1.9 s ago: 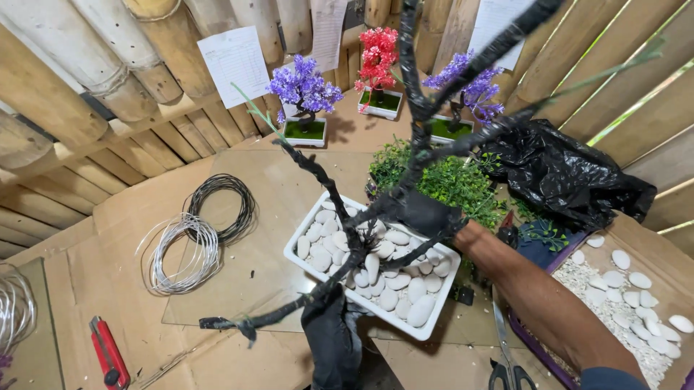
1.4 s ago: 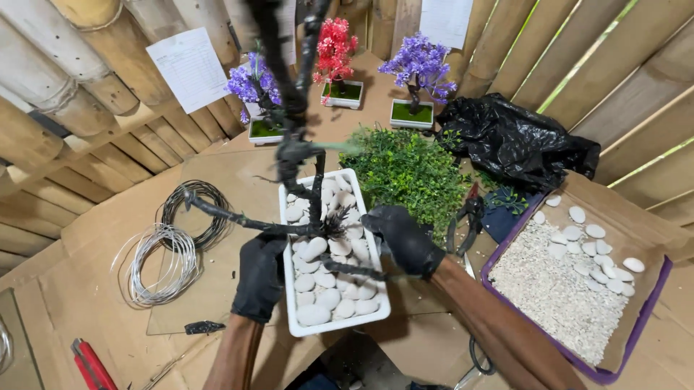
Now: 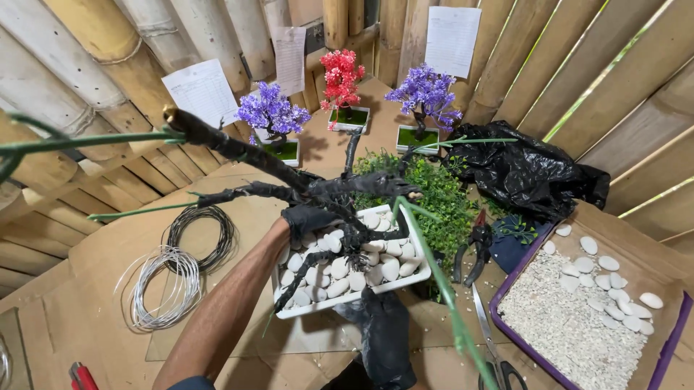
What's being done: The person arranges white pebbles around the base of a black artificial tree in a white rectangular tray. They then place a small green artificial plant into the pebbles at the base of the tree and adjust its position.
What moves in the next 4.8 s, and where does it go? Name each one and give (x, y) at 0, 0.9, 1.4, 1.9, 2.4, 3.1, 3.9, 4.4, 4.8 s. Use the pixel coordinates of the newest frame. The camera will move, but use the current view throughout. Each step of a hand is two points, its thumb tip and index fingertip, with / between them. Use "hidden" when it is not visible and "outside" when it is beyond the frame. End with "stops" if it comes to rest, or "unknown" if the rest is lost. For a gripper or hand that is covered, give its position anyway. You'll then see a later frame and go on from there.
white pebble-filled tray with black artificial tree: (349, 258) (351, 261) (352, 261) (348, 251) (350, 243) (349, 245) (344, 248) (344, 244) (345, 242)
left hand: (337, 216)/(323, 229) (293, 199)/(298, 196) (280, 288)/(288, 283) (284, 264)/(279, 249) (281, 258)/(276, 244) (276, 258)/(276, 242) (317, 293)/(289, 266) (320, 292)/(291, 269) (308, 289)/(287, 269)
right hand: (363, 290)/(365, 277) (388, 290)/(375, 289) (405, 285)/(421, 253) (419, 262)/(425, 242) (420, 264)/(428, 246) (416, 267)/(420, 251) (419, 263)/(417, 262) (417, 261)/(415, 259) (419, 263)/(418, 253)

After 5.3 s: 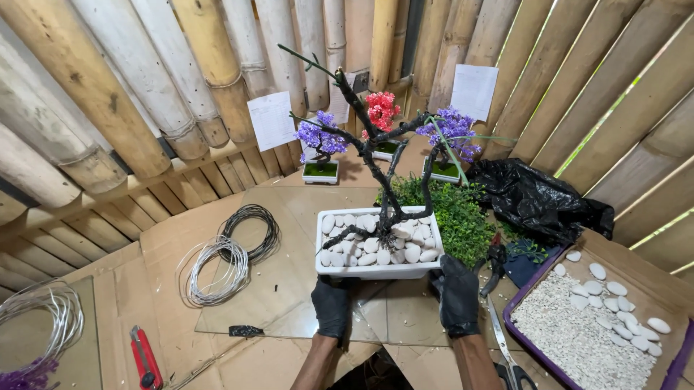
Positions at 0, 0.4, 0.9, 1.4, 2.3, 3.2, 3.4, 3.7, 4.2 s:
small green artificial plant sprig: hidden hidden hidden hidden hidden hidden (471, 191) (473, 211) (476, 232)
left hand: (343, 278)/(335, 267) (346, 273)/(336, 273) (359, 269)/(339, 265) (353, 270)/(325, 257) (348, 274)/(329, 263) (348, 272)/(336, 261) (349, 270)/(336, 257) (342, 278)/(332, 266) (354, 306)/(356, 298)
right hand: (441, 259)/(439, 255) (447, 265)/(445, 254) (464, 262)/(460, 252) (450, 239)/(445, 233) (473, 223)/(469, 219) (460, 192)/(461, 189) (475, 188)/(473, 182) (481, 205)/(479, 198) (482, 223)/(485, 215)

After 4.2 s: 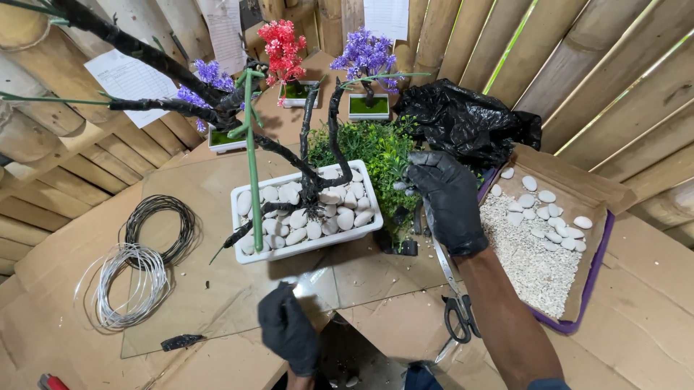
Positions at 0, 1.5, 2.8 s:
small green artificial plant sprig: (403, 182) (301, 248) (294, 242)
left hand: (287, 293)/(288, 285) (322, 252)/(306, 243) (313, 248)/(298, 241)
right hand: (408, 170)/(410, 159) (324, 248)/(316, 244) (312, 239)/(313, 237)

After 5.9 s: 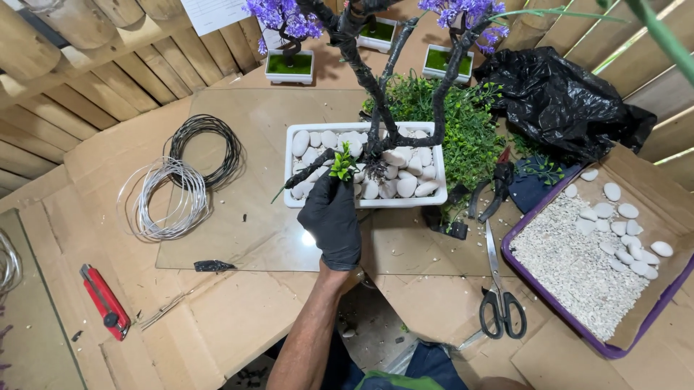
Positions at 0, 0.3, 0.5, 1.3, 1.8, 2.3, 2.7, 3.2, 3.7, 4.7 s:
small green artificial plant sprig: (343, 164) (346, 155) (346, 155) (349, 151) (350, 159) (350, 162) (349, 161) (352, 161) (350, 157) (343, 166)
left hand: (351, 170)/(337, 165) (349, 170)/(340, 163) (346, 173)/(341, 163) (355, 162)/(349, 154) (361, 169)/(348, 157) (363, 171)/(349, 160) (361, 171)/(348, 161) (352, 170)/(345, 155) (358, 171)/(351, 164) (353, 176)/(343, 166)

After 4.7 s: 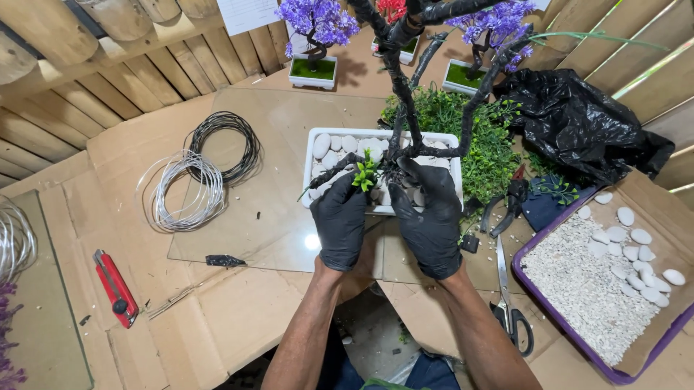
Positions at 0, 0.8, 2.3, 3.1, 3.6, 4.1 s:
left hand: (374, 182)/(365, 172) (381, 195)/(376, 184) (373, 162)/(367, 156) (373, 178)/(372, 161) stops
right hand: (388, 180)/(402, 155) (387, 181)/(387, 167) (415, 190)/(408, 164) (405, 187)/(404, 166) stops

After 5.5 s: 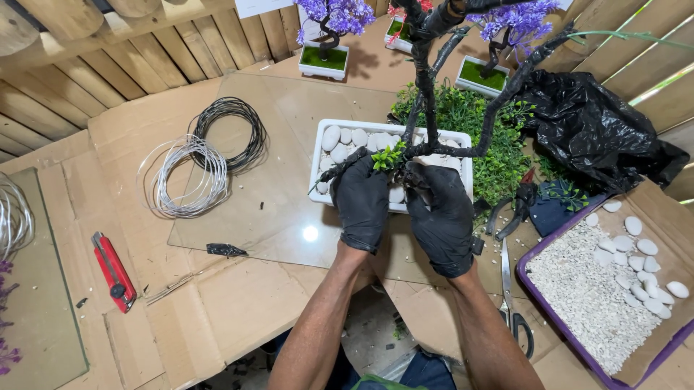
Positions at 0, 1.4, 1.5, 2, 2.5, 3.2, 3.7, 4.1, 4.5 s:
small green artificial plant sprig: (388, 157) (388, 157) (388, 156) (383, 164) (376, 171) (378, 177) (382, 157) (379, 158) (388, 160)
left hand: (392, 164)/(387, 152) (394, 165)/(382, 159) (394, 165)/(383, 159) (393, 173)/(383, 164) (384, 175)/(377, 160) (385, 181)/(380, 159) (391, 167)/(383, 159) (387, 171)/(375, 165) (390, 176)/(382, 166)
right hand: (413, 187)/(416, 162) (405, 179)/(415, 161) (401, 177)/(414, 161) (396, 179)/(413, 160) (405, 181)/(421, 163) (407, 178)/(419, 159) (409, 180)/(420, 161) (402, 187)/(426, 162) (401, 176)/(405, 153)

